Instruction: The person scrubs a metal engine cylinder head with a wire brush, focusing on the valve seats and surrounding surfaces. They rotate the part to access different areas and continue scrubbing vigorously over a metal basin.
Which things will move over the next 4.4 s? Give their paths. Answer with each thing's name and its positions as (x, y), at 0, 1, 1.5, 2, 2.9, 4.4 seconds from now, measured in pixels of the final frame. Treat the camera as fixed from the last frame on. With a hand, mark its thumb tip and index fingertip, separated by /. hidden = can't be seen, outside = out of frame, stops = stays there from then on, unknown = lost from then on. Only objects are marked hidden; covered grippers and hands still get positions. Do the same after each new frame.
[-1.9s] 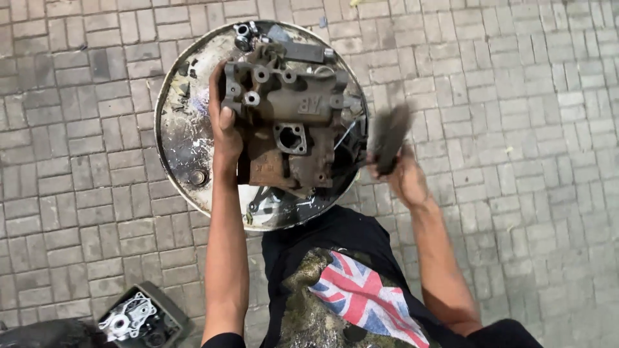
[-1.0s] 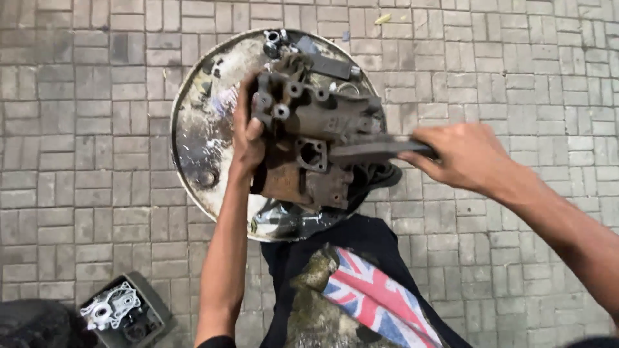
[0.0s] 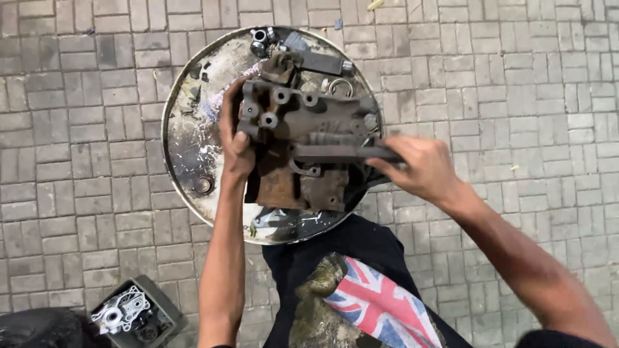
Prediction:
dark wire brush: (348, 153) (346, 148) (339, 148) (360, 146) (353, 157) (347, 160)
right hand: (371, 161)/(381, 147) (365, 155)/(376, 144) (357, 160)/(366, 143) (378, 152)/(391, 150) (374, 164)/(386, 155) (363, 166)/(379, 164)

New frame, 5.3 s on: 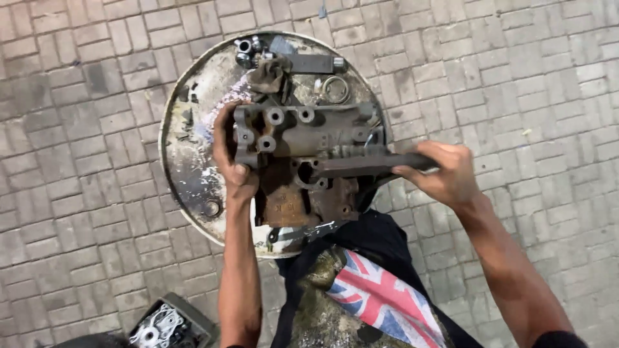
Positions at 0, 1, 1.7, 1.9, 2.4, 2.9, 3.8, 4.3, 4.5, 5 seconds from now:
dark wire brush: (375, 163) (374, 165) (376, 165) (333, 168) (368, 167) (338, 163) (358, 167) (341, 201) (359, 190) (366, 222)
right hand: (393, 165)/(409, 157) (390, 169)/(406, 160) (392, 170)/(408, 159) (350, 172)/(367, 161) (387, 170)/(404, 164) (362, 164)/(377, 158) (384, 172)/(394, 171) (358, 200)/(370, 195) (382, 195)/(381, 196) (390, 238)/(372, 230)

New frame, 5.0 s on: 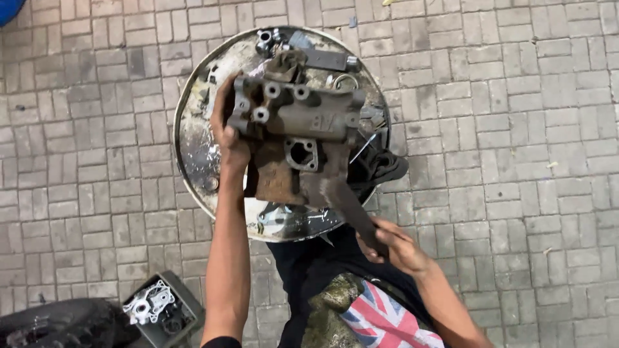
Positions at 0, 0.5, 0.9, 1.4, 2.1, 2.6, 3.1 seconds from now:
dark wire brush: (355, 215) (357, 170) (334, 151) (332, 145) (328, 142) (359, 150) (366, 148)
left hand: (225, 134)/(234, 74) (234, 130)/(241, 77) (234, 132)/(242, 75) (239, 130)/(240, 73) (238, 128)/(244, 70) (239, 131)/(245, 74) (231, 131)/(243, 74)
right hand: (376, 233)/(360, 223) (369, 188)/(381, 180) (345, 159)/(354, 140) (347, 153)/(356, 137) (346, 155)/(354, 139) (371, 162)/(381, 150) (374, 161)/(387, 144)

